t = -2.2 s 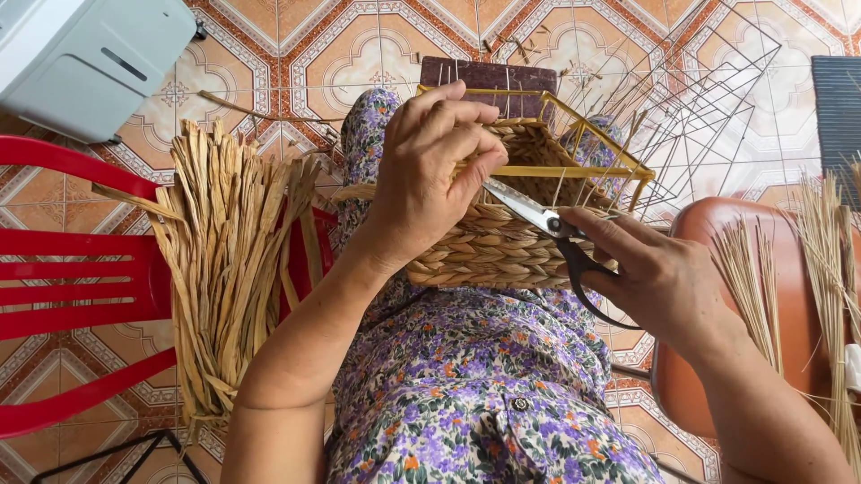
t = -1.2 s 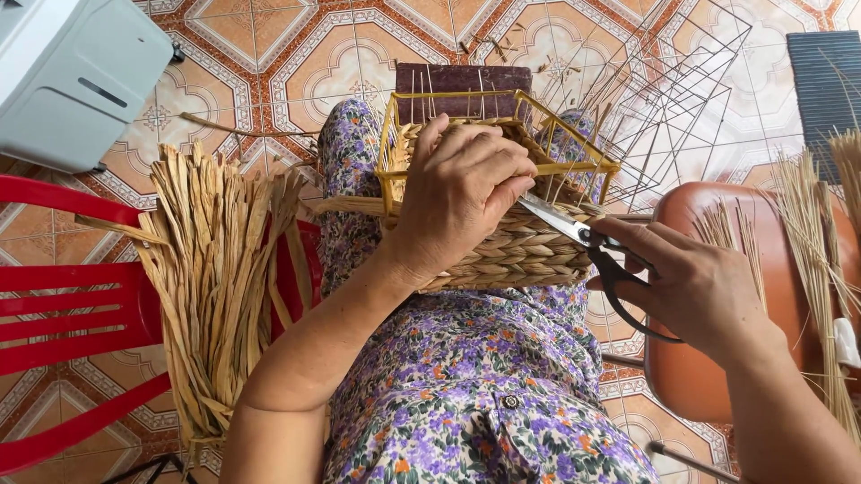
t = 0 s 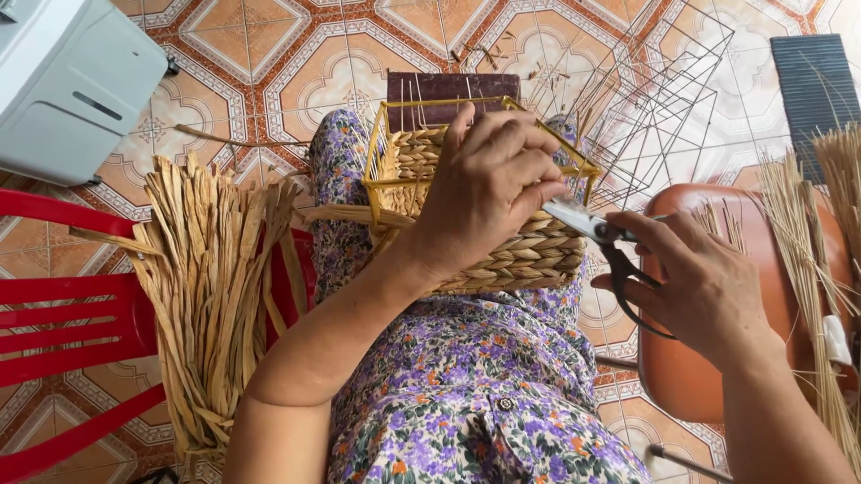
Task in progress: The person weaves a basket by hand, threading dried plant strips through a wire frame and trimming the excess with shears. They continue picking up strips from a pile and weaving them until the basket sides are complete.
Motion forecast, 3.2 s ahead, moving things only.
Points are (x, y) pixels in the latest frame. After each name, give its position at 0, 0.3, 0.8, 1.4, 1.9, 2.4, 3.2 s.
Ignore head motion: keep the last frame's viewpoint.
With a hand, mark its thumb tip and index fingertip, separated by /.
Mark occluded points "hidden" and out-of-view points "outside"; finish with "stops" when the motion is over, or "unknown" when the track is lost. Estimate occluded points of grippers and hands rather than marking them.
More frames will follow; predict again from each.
black-handled shears: (604, 234) (603, 245) (740, 276) (712, 283) stops
woven basket with yellow wire frame: (484, 204) (478, 198) (478, 198) (469, 199) (467, 192) (475, 190) (478, 190)
left hand: (564, 190)/(551, 183) (546, 161)/(534, 153) (360, 195)/(361, 173) (416, 233)/(428, 214) (417, 224)/(424, 208) (421, 222)/(429, 206) (417, 225)/(434, 204)
right hand: (603, 284)/(617, 218) (604, 282)/(612, 226) (717, 298)/(755, 284) (498, 286)/(492, 223) (464, 275)/(451, 214) (466, 281)/(474, 207) (501, 262)/(516, 198)

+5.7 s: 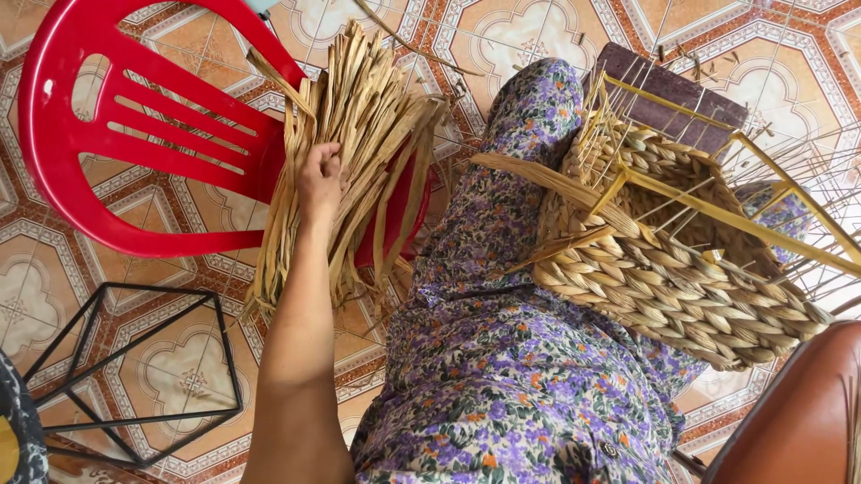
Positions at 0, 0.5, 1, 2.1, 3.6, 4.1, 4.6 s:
black-handled shears: hidden hidden hidden (559, 246) (686, 261) (774, 278) hidden
dried plant strip: hidden (319, 125) (280, 62) (323, 64) (628, 245) (633, 300) (528, 75)
left hand: (339, 159)/(342, 153) (323, 126)/(333, 122) (287, 74)/(294, 92) (270, 33)/outside (664, 205)/(658, 211) (700, 278)/(687, 268) (463, 119)/(490, 92)

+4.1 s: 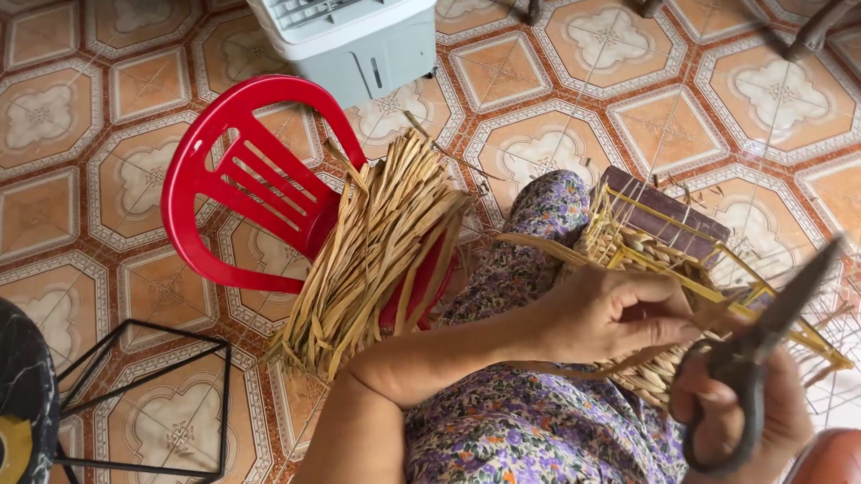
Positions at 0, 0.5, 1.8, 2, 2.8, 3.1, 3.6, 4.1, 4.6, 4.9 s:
black-handled shears: (748, 350) hidden outside stops
woven basket with yellow wire frame: (679, 289) (679, 289) (679, 289) (679, 289) (679, 289) (679, 289) (684, 307) (684, 305) (688, 304) (695, 302)
dried plant strip: (632, 358) (565, 172) (760, 389) (766, 408) (690, 398) (661, 395) (688, 319) (678, 316) (660, 308) (663, 309)
left hand: (688, 342)/(677, 335) (520, 195)/(537, 180) (624, 399)/(644, 376) (600, 405)/(600, 400) (642, 412)/(658, 385) (673, 397)/(668, 387) (630, 282)/(644, 269) (642, 281)/(629, 288) (620, 291)/(612, 290) (648, 308)/(650, 297)

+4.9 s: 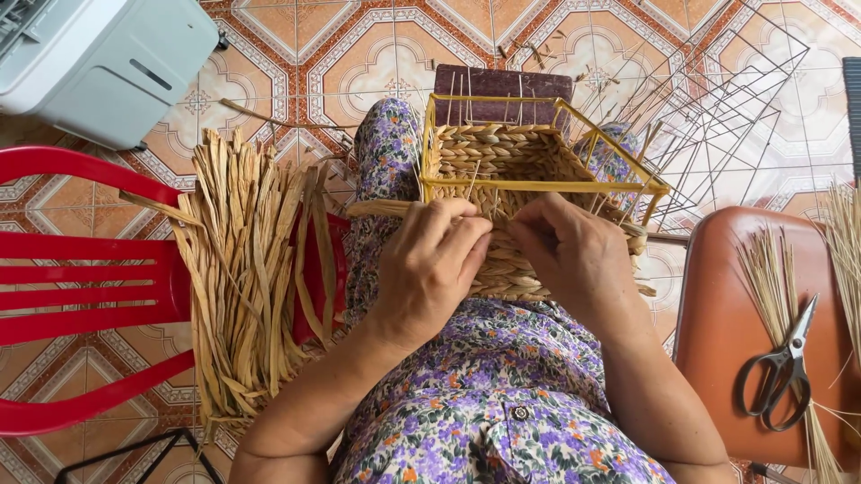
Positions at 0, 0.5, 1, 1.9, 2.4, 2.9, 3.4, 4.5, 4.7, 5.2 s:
dried plant strip: (503, 226) (518, 230) (509, 249) (614, 127) (632, 137) (582, 276) (527, 251) (533, 133) (527, 134) (525, 136)
left hand: (490, 232)/(481, 223) (487, 230)/(497, 214) (505, 210)/(501, 206) (508, 226)/(505, 218) (504, 220)/(499, 215) (494, 215)/(493, 208) (479, 223)/(491, 213) (474, 253)/(488, 230) (470, 251)/(486, 227) (483, 246)/(493, 233)
right hand: (519, 228)/(531, 220) (531, 246)/(536, 236) (521, 278)/(528, 267) (668, 78)/(707, 26) (705, 80)/(723, 46) (660, 214)/(642, 208) (531, 218)/(530, 199) (520, 123)/(511, 122) (511, 145)/(501, 142) (505, 154)/(496, 154)

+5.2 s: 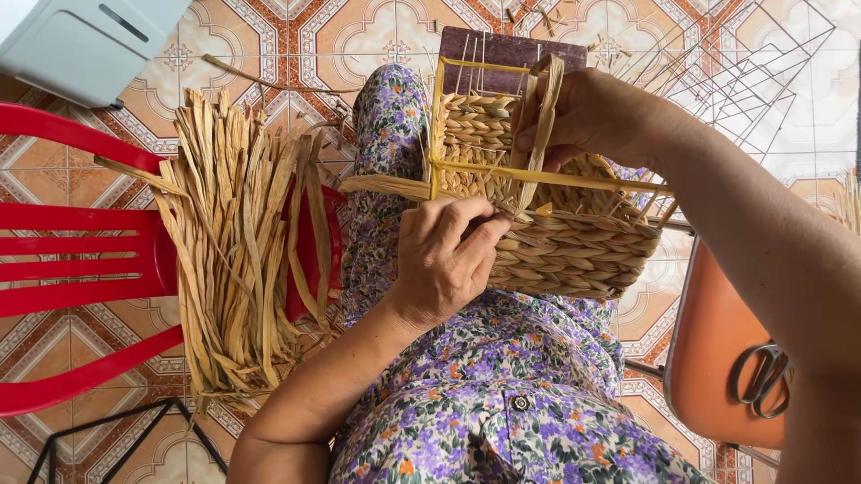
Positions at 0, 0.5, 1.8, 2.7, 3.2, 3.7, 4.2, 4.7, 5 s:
dried plant strip: (546, 118) (544, 123) (499, 268) (480, 294) (473, 320) (481, 341) (480, 348) (530, 196) (580, 127)
left hand: (494, 234)/(506, 221) (495, 233)/(506, 223) (474, 357)/(463, 354) (486, 304)/(463, 310) (490, 326)/(471, 325) (509, 196)/(491, 194) (493, 187)/(482, 195) (495, 186)/(486, 191) (495, 195)/(491, 187)
right hand: (522, 138)/(511, 137) (516, 150)/(510, 147) (526, 223)/(536, 195) (537, 197)/(540, 197) (511, 237)/(511, 219) (497, 254)/(497, 237) (494, 255)/(493, 239) (546, 201)/(543, 192) (615, 90)/(619, 77)

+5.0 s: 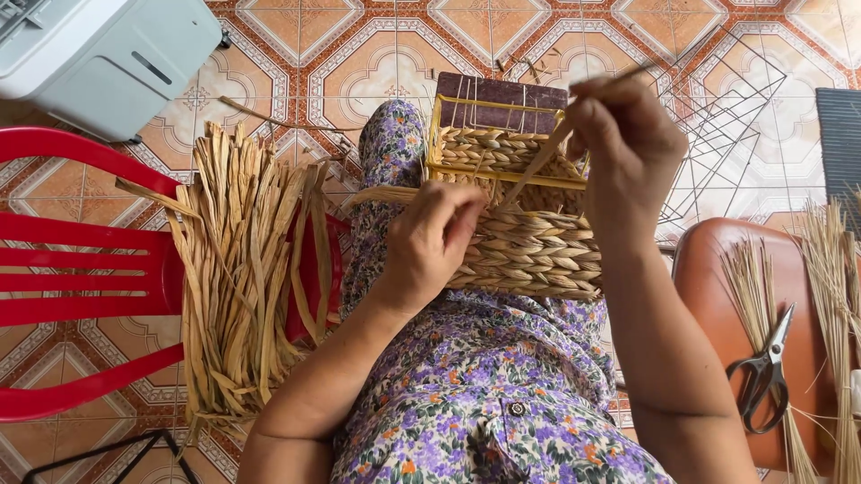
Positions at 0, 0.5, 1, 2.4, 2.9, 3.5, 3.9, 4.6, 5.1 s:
dried plant strip: (554, 141) (568, 113) (566, 234) (551, 133) (540, 144) (534, 148) (534, 151) (511, 166) (511, 169)
left hand: (482, 204)/(478, 196) (496, 203)/(499, 191) (499, 203)/(496, 199) (495, 242)/(501, 225) (501, 245)/(504, 228) (503, 251)/(506, 233) (503, 250)/(508, 232) (511, 239)/(501, 242) (485, 225)/(501, 198)
right hand: (583, 108)/(585, 97) (603, 79)/(591, 65) (582, 210)/(582, 185) (534, 147)/(524, 145) (509, 173)/(506, 176) (493, 186)/(492, 193) (510, 204)/(510, 209) (517, 185)/(510, 192) (506, 250)/(508, 227)

